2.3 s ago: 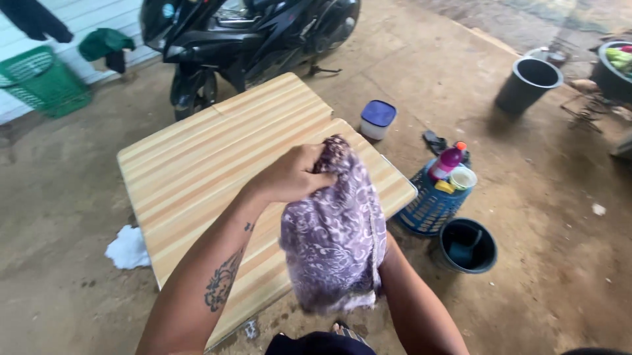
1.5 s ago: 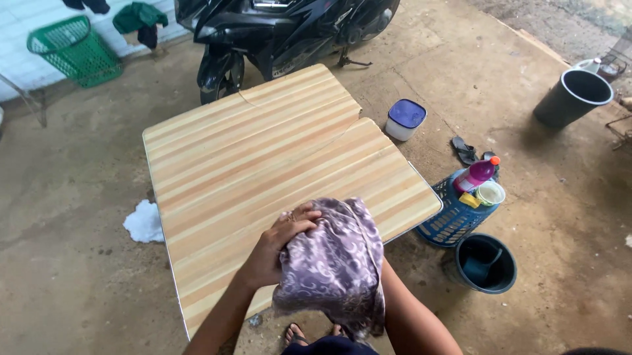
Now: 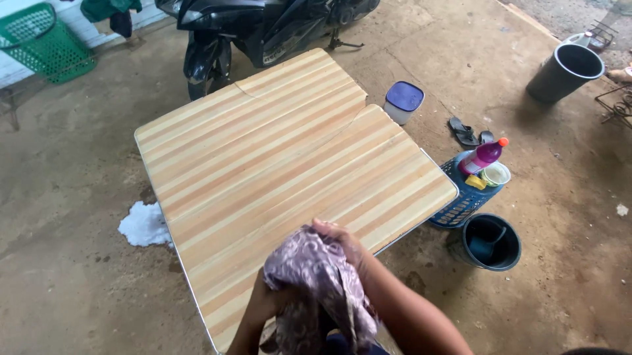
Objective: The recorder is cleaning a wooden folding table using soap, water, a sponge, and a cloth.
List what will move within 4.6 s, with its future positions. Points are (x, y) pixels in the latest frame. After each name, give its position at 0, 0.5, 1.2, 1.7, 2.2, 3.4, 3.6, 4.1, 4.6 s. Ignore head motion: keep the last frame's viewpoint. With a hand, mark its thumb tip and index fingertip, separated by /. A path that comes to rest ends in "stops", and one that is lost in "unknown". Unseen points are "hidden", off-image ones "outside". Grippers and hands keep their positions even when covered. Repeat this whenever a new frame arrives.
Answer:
purple patterned cloth: (314, 281) (306, 278) (318, 264) (347, 253) (461, 181) (362, 220) (428, 199) (398, 217) (328, 247)
left hand: (298, 296)/(292, 258) (283, 262)/(291, 260) (272, 257)/(269, 242) (326, 253)/(342, 249) (300, 235)/(301, 229) (227, 258)/(224, 250) (207, 277)/(209, 270) (213, 287)/(218, 280) (176, 321)/(180, 311)
right hand: (316, 223)/(304, 234) (333, 270)/(332, 239) (337, 250)/(329, 250) (341, 268)/(344, 255) (443, 187)/(460, 180) (375, 208)/(372, 205) (423, 181)/(428, 182) (381, 210)/(393, 206) (303, 250)/(309, 238)

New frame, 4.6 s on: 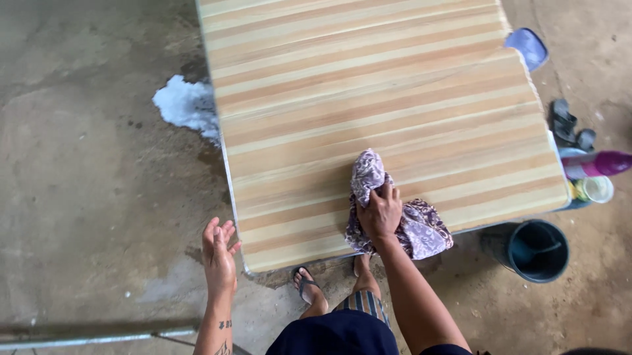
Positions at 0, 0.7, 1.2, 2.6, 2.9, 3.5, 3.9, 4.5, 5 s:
purple patterned cloth: (387, 209) (235, 247) (325, 203) (436, 136) (386, 153) (277, 192) (256, 203) (287, 185) (349, 122)
left hand: (216, 231)/(218, 220) (120, 289)/(127, 274) (198, 250)/(201, 246) (297, 221)/(291, 211) (283, 227)/(278, 218) (232, 254)/(226, 244) (221, 257)/(212, 244) (229, 225)/(213, 212) (358, 180)/(316, 124)
right hand: (357, 202)/(368, 192) (198, 258)/(200, 240) (351, 195)/(331, 192) (411, 121)/(425, 113) (356, 147)/(368, 134) (247, 201)/(250, 178) (224, 206)/(230, 194) (312, 165)/(289, 157) (356, 133)/(349, 116)

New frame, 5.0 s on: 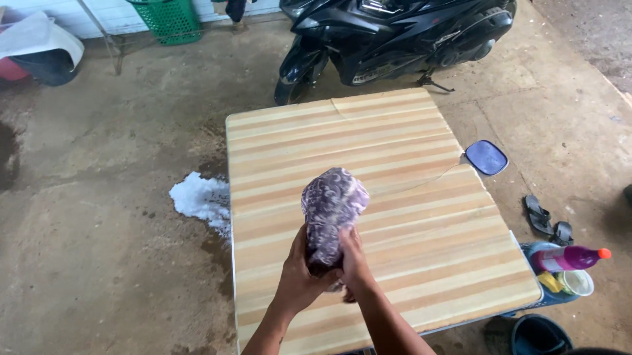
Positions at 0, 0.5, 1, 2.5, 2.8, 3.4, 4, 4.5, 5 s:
purple patterned cloth: (333, 217) (327, 238) (323, 256) (451, 176) (411, 175) (298, 197) (210, 243) (344, 232) (322, 219)
left hand: (342, 270)/(305, 220) (302, 238)/(299, 222) (305, 234)/(315, 227) (319, 267)/(302, 249) (327, 279)/(306, 249) (287, 282)/(258, 263) (242, 325)/(208, 308) (229, 325)/(200, 308) (226, 295)/(207, 274)
right hand: (340, 226)/(334, 210) (381, 203)/(392, 189) (369, 254)/(344, 226) (430, 184)/(449, 168) (393, 185)/(405, 166) (290, 220)/(288, 192) (221, 247)/(217, 233) (358, 234)/(368, 224) (301, 237)/(328, 217)

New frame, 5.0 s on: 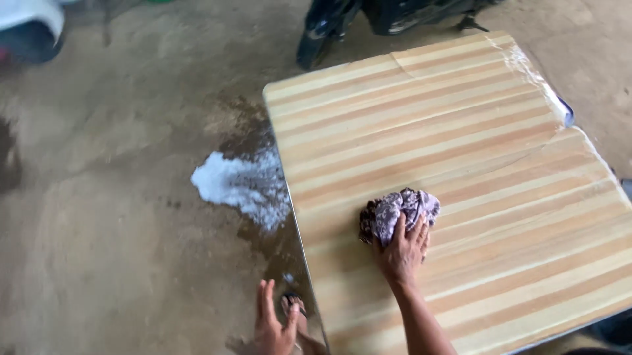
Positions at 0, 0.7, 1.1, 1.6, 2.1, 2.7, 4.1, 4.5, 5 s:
purple patterned cloth: (398, 215) (366, 187) (355, 179) (322, 137) (276, 86) (429, 264) (353, 94) (318, 87) (508, 245)
left hand: (297, 305)/(272, 282) (290, 184)/(281, 168) (290, 157)/(285, 145) (256, 129)/(258, 119) (228, 103)/(231, 94) (275, 105)/(280, 94) (288, 144)/(297, 119) (294, 149)/(297, 124) (341, 156)/(353, 126)
right hand: (373, 235)/(405, 212) (337, 202)/(366, 185) (329, 191)/(354, 175) (297, 145)/(320, 133) (280, 102)/(286, 88) (429, 270)/(444, 268) (337, 103)/(349, 89) (322, 95)/(322, 90) (503, 244)/(515, 244)

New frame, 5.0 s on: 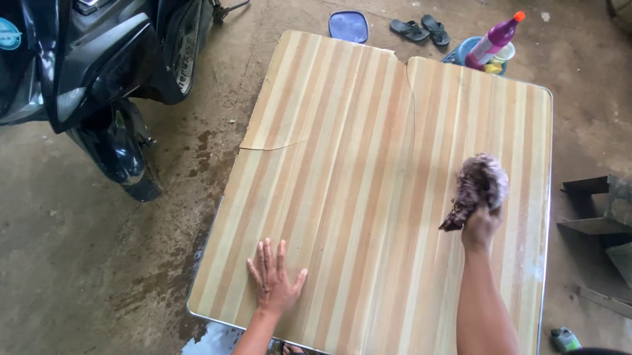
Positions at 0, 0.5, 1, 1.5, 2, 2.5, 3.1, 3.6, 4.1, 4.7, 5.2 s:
purple patterned cloth: (479, 187) (390, 159) (297, 167) (226, 197) (446, 156) (441, 133) (338, 111) (255, 130) (375, 136) (417, 102) (327, 90)
left hand: (304, 271)/(279, 240) (309, 271)/(286, 240) (310, 273)/(288, 241) (307, 276)/(284, 243) (308, 236)/(287, 198) (311, 232)/(289, 195) (310, 233)/(289, 196) (310, 232)/(287, 197) (306, 232)/(285, 196) stops
right hand: (478, 192)/(478, 179) (378, 180)/(387, 157) (293, 187)/(289, 168) (238, 215)/(228, 193) (453, 159)/(449, 147) (414, 146)/(442, 136) (327, 130)/(335, 103) (251, 151)/(248, 125) (383, 140)/(379, 132) (391, 112)/(424, 95) (315, 107)/(324, 84)

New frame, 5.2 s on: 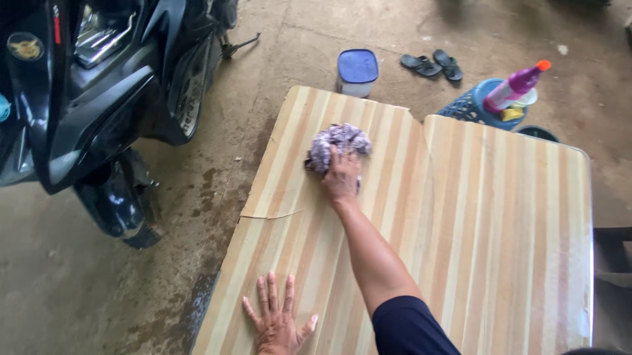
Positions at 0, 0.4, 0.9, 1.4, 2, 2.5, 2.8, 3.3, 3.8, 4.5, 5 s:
purple patterned cloth: (337, 149) (262, 168) (512, 163) (433, 115) (333, 89) (243, 159) (245, 217) (444, 269) outside outside outside
left hand: (315, 316)/(288, 276) (313, 315)/(285, 275) (313, 313)/(285, 275) (317, 318)/(288, 275) (293, 302)/(294, 281) (312, 313)/(280, 276) (320, 313)/(291, 274) (381, 322)/(342, 274) outside/(406, 306) (391, 344)/(405, 346) outside
right hand: (324, 167)/(334, 144) (272, 185)/(270, 163) (502, 162)/(514, 154) (414, 129)/(436, 108) (329, 109)/(328, 83) (245, 183)/(236, 159) (264, 209)/(250, 205) (461, 268)/(447, 246) (484, 342)/(461, 330) outside outside

